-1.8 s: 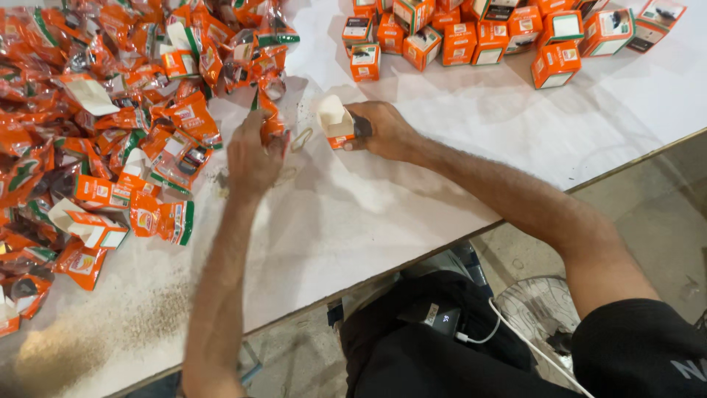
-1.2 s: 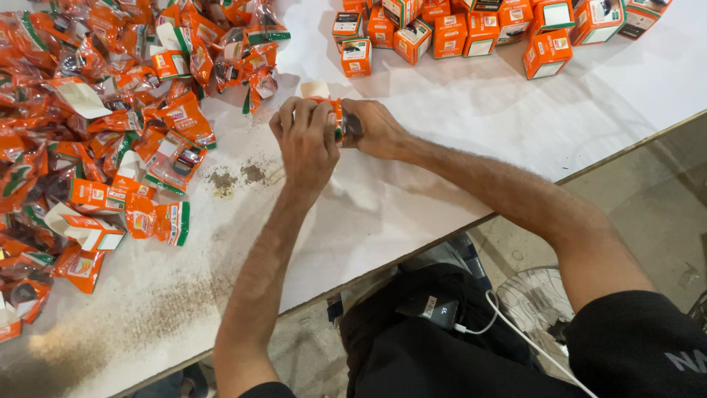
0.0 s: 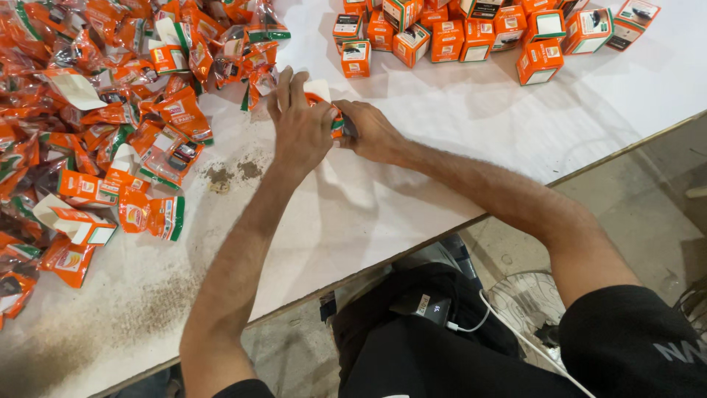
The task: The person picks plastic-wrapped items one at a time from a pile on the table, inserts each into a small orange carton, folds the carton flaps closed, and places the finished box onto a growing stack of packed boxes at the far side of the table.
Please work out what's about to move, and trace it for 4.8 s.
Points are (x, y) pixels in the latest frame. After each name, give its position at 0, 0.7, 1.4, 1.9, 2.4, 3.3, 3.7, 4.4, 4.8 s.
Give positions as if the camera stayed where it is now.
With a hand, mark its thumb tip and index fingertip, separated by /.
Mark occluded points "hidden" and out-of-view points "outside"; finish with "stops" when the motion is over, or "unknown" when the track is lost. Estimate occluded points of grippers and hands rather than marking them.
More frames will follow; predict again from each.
small orange carton: (334, 118) (332, 122) (335, 117) (338, 111) (342, 104) (369, 83) (363, 91) (355, 115) (353, 34)
orange plastic-wrapped item: (331, 119) (332, 118) (337, 114) (339, 108) (341, 95) hidden hidden hidden hidden
left hand: (332, 116)/(328, 114) (322, 121)/(319, 114) (335, 99)/(335, 103) (330, 97)/(330, 97) (345, 81)/(327, 68) (365, 84)/(357, 59) (364, 94)/(352, 75) (341, 138)/(348, 120) (216, 62)/(189, 40)
right hand: (331, 146)/(329, 109) (336, 145)/(331, 105) (336, 135)/(328, 83) (344, 131)/(330, 84) (348, 129)/(329, 81) (354, 103)/(348, 79) (361, 104)/(358, 72) (345, 127)/(346, 90) (344, 77)/(347, 22)

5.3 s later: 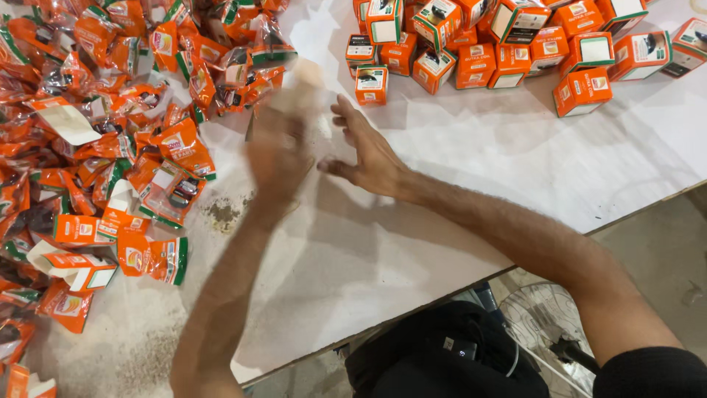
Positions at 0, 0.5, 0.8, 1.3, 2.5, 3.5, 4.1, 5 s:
small orange carton: (298, 97) (334, 139) (336, 145) (340, 152) (342, 150) (343, 150) hidden hidden
orange plastic-wrapped item: (283, 124) (295, 125) (280, 147) (332, 151) hidden hidden hidden hidden
small orange carton: (123, 214) (123, 214) (123, 214) (123, 214) (123, 214) (123, 214) (127, 201) (335, 153)
left hand: (290, 108)/(279, 94) (305, 152)/(301, 116) (310, 149)/(280, 140) (331, 161)/(325, 147) (330, 152)/(332, 135) (333, 167)/(334, 152) (147, 202)/(109, 181) (238, 134)/(244, 98)
right hand: (326, 164)/(339, 102) (349, 164)/(336, 127) (349, 170)/(341, 131) (346, 173)/(336, 132) (353, 162)/(347, 136) (360, 163)/(349, 144) (357, 118)/(365, 72) (342, 171)/(333, 135)

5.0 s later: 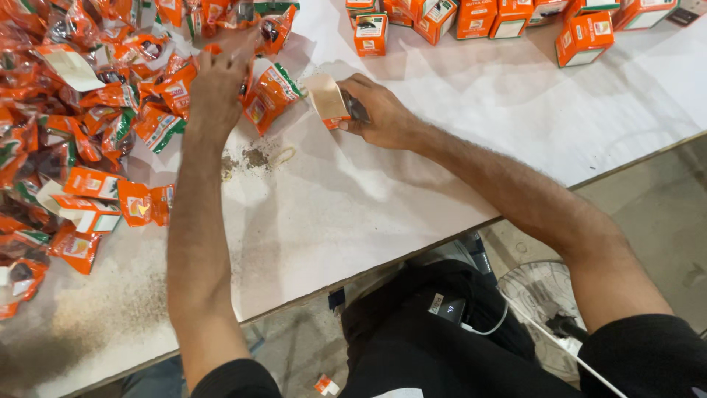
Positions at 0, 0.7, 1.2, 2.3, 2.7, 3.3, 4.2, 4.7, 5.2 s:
small orange carton: (333, 105) (346, 114) (342, 117) (340, 114) (339, 112) hidden hidden hidden hidden
orange plastic-wrapped item: (230, 52) (333, 112) (331, 109) hidden hidden hidden hidden hidden hidden
orange plastic-wrapped item: (271, 96) (271, 96) (271, 96) (271, 96) (271, 96) (271, 96) (335, 116) (327, 110) (321, 106)
small orange carton: hidden hidden hidden hidden hidden (140, 142) (354, 107) (346, 110) (338, 112)
left hand: (238, 91)/(244, 54) (335, 128)/(326, 105) (328, 100)/(310, 97) (334, 121)/(328, 114) (304, 146)/(288, 121) (182, 140)/(168, 131) (327, 126)/(329, 101) unknown
right hand: (341, 129)/(333, 91) (339, 140)/(332, 103) (342, 132)/(335, 90) (338, 132)/(344, 94) (358, 113)/(345, 89) (328, 137)/(317, 81) (335, 129)/(340, 103) unknown

